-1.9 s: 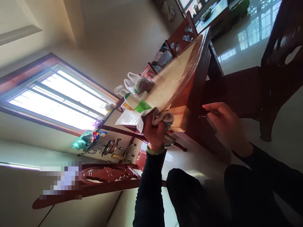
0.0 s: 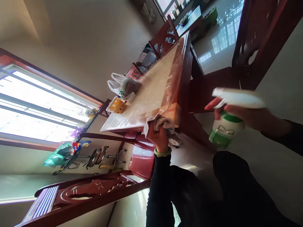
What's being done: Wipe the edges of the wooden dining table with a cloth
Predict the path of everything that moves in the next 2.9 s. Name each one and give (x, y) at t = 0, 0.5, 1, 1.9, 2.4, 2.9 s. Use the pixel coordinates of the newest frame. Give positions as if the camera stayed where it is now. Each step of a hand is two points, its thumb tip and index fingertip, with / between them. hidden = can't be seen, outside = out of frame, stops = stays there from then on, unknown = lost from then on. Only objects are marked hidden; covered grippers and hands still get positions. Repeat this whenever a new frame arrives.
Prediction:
green and white spray bottle: (229, 121) (216, 132) (213, 118) (213, 113) (213, 111) (210, 99)
right hand: (219, 104)/(209, 107) (191, 124)/(190, 123) (191, 106)/(188, 105) unknown

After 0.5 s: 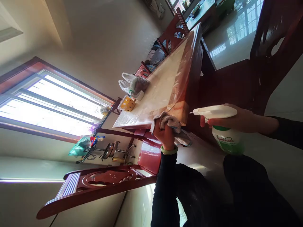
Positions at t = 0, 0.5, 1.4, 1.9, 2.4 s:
green and white spray bottle: (225, 131) (222, 116) (223, 111) (223, 109) (220, 96)
right hand: (198, 122)/(197, 121) (199, 103)/(196, 102) unknown

